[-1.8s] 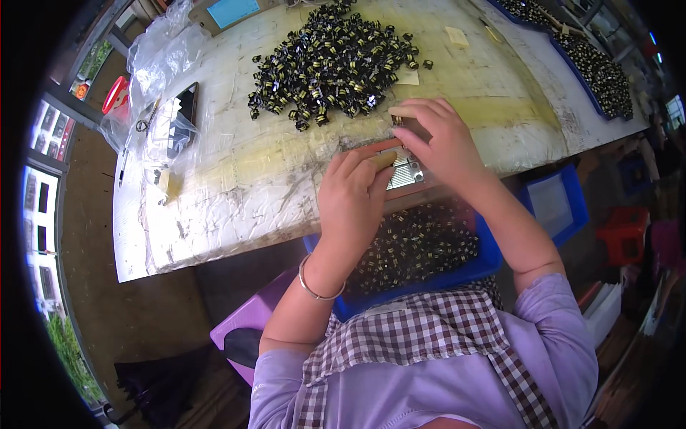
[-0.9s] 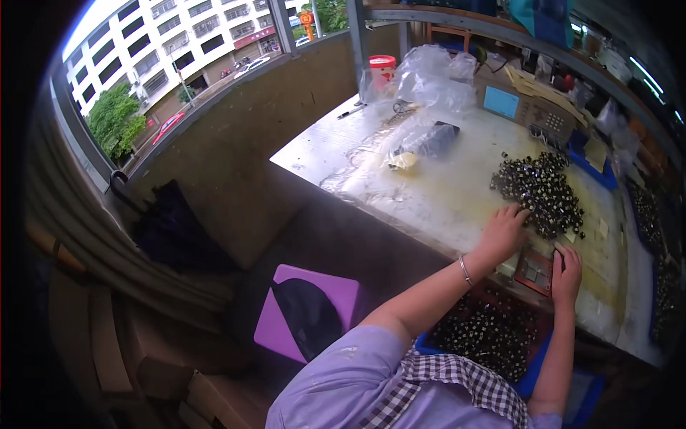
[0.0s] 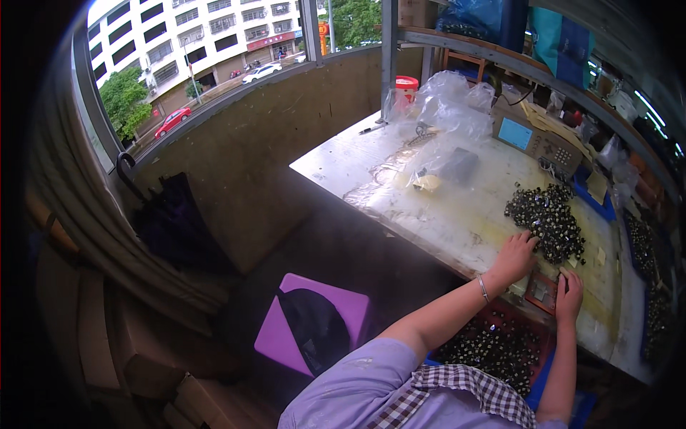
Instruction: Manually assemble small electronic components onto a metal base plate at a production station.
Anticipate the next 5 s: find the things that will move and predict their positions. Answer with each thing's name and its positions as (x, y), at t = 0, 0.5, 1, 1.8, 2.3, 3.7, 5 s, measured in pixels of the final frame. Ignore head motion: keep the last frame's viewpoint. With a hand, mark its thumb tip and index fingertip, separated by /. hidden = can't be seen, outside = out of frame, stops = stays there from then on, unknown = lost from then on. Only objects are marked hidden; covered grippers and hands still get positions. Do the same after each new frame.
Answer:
small black and yellow component: hidden hidden (555, 289) (536, 292) hidden hidden hidden
left hand: (533, 260)/(535, 236) (531, 259)/(532, 236) (521, 256)/(522, 247) (518, 252)/(524, 245) (521, 255)/(525, 247) (539, 295)/(544, 289) (530, 271)/(534, 265)
right hand: (563, 277)/(564, 271) (561, 277)/(562, 270) (555, 291)/(559, 284) (537, 296)/(540, 292) (547, 281)/(549, 274) (549, 289)/(552, 282) (539, 295)/(541, 289)

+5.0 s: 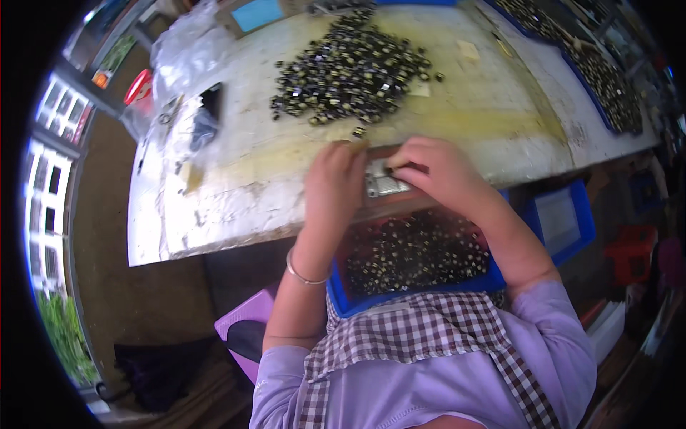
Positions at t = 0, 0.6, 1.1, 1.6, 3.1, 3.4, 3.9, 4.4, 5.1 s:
small black and yellow component: (388, 172) (403, 166) hidden hidden hidden hidden hidden hidden hidden
small black and yellow component: hidden hidden hidden hidden (394, 125) (407, 146) (403, 151) (404, 153) hidden
left hand: (364, 157)/(365, 145) (374, 156)/(373, 136) (368, 159)/(368, 148) (397, 179)/(404, 164) (399, 178)/(400, 165) (397, 179)/(398, 166) (395, 174)/(395, 163) (397, 178)/(401, 165) (401, 177)/(402, 166)
right hand: (402, 175)/(400, 166) (413, 169)/(410, 159) (402, 173)/(408, 161) (416, 160)/(409, 142) (396, 131)/(393, 118) (412, 153)/(409, 138) (406, 155)/(402, 142) (408, 161)/(408, 150) (412, 158)/(410, 147)

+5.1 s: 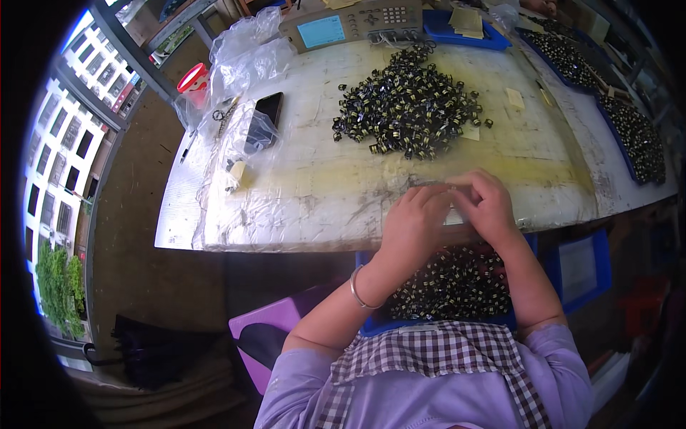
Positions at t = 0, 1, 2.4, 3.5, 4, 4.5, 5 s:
small black and yellow component: hidden hidden (452, 198) hidden (453, 225) stops
small black and yellow component: hidden hidden hidden hidden hidden (454, 171) (450, 191)
left hand: (444, 210)/(446, 199) (413, 191)/(415, 178) (423, 181)/(423, 163) (413, 187)/(413, 177) (406, 189)/(411, 170) (436, 211)/(437, 198) (443, 214)/(443, 202)
right hand: (455, 193)/(454, 183) (447, 211)/(445, 202) (451, 205)/(449, 192) (447, 215)/(445, 207) (451, 186)/(451, 176) (456, 179)/(453, 159) (453, 193)/(450, 180)

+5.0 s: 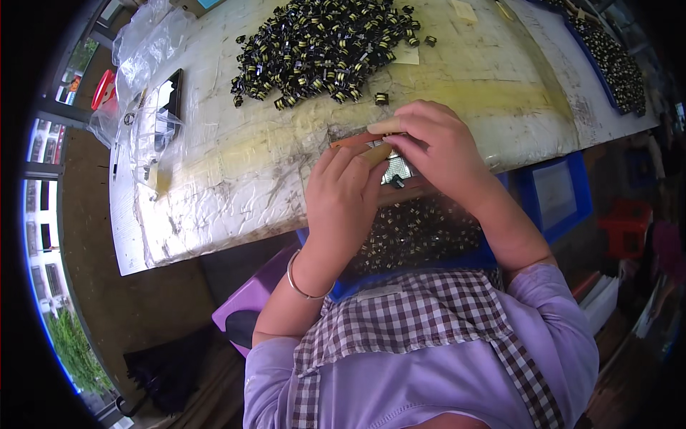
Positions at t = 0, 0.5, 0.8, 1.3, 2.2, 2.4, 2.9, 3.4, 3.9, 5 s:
small black and yellow component: (387, 135) (386, 136) (388, 134) (375, 157) hidden hidden hidden hidden hidden hidden
small black and yellow component: (382, 99) (382, 99) (382, 99) (382, 99) (393, 118) (392, 121) (380, 150) (375, 155) hidden hidden
small black and yellow component: hidden hidden hidden hidden (308, 109) (308, 109) (308, 109) (336, 120) hidden hidden
left hand: (383, 166)/(380, 151) (382, 163)/(378, 153) (380, 163)/(377, 151) (283, 113)/(281, 99) (377, 165)/(373, 154) (376, 166)/(373, 155) (349, 146)/(349, 141) (332, 130)/(329, 123) (346, 145)/(343, 127) (332, 120)/(328, 120)
right hand: (392, 136)/(384, 122) (394, 141)/(389, 127) (394, 142)/(388, 129) (383, 162)/(384, 150) (397, 124)/(395, 109) (394, 126)/(394, 109) (386, 148)/(381, 132) (382, 158)/(383, 147) (378, 167)/(381, 153) (382, 160)/(382, 150)

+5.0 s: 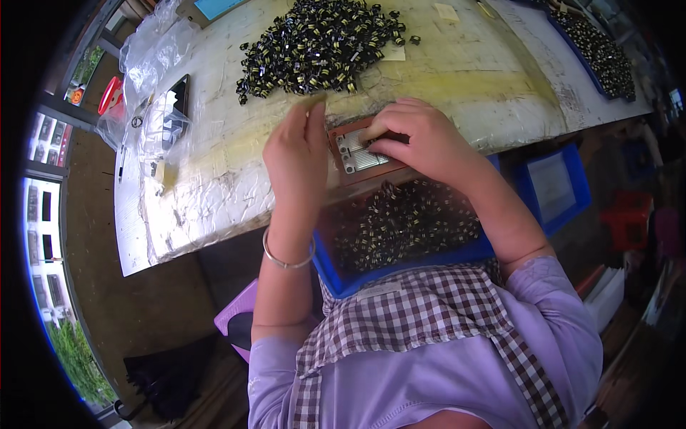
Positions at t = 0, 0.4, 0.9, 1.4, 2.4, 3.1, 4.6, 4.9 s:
small black and yellow component: hidden (328, 111) (362, 138) hidden hidden hidden hidden hidden
small black and yellow component: hidden hidden (354, 95) (365, 103) (361, 119) (372, 139) hidden hidden
small black and yellow component: hidden hidden hidden hidden hidden hidden (383, 109) (386, 123)
left hand: (327, 112)/(324, 114) (330, 119)/(327, 110) (357, 145)/(350, 133) (371, 148)/(369, 134) (334, 36)/(315, 33) (338, 136)/(331, 123) (374, 150)/(371, 139) (366, 151)/(359, 144)
right hand: (374, 147)/(373, 137) (372, 147)/(372, 137) (359, 103)/(354, 83) (364, 110)/(359, 93) (361, 127)/(362, 111) (381, 141)/(375, 127) (387, 116)/(385, 100) (386, 133)/(383, 115)

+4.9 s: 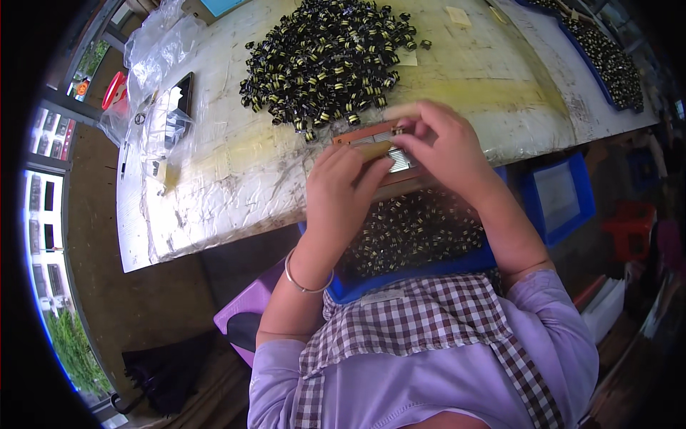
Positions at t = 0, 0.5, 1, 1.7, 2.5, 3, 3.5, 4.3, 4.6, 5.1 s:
small black and yellow component: (397, 131) (380, 151) hidden hidden hidden hidden hidden hidden hidden hidden
small black and yellow component: hidden hidden hidden (396, 126) (392, 127) (382, 146) (377, 151) hidden hidden hidden
left hand: (375, 159)/(368, 151) (322, 137)/(310, 136) (321, 148)/(313, 140) (366, 160)/(356, 154) (379, 159)/(374, 152) (363, 157)/(357, 147) (332, 140)/(336, 127) (363, 153)/(356, 139) (382, 156)/(384, 142) (381, 155)/(380, 141)
right hand: (397, 141)/(394, 123) (386, 156)/(384, 146) (393, 168)/(389, 156) (396, 135)/(393, 116) (398, 134)/(396, 117) (389, 143)/(385, 130) (386, 153)/(385, 143) (383, 154)/(385, 142) (386, 104)/(393, 92) (395, 111)/(393, 89)

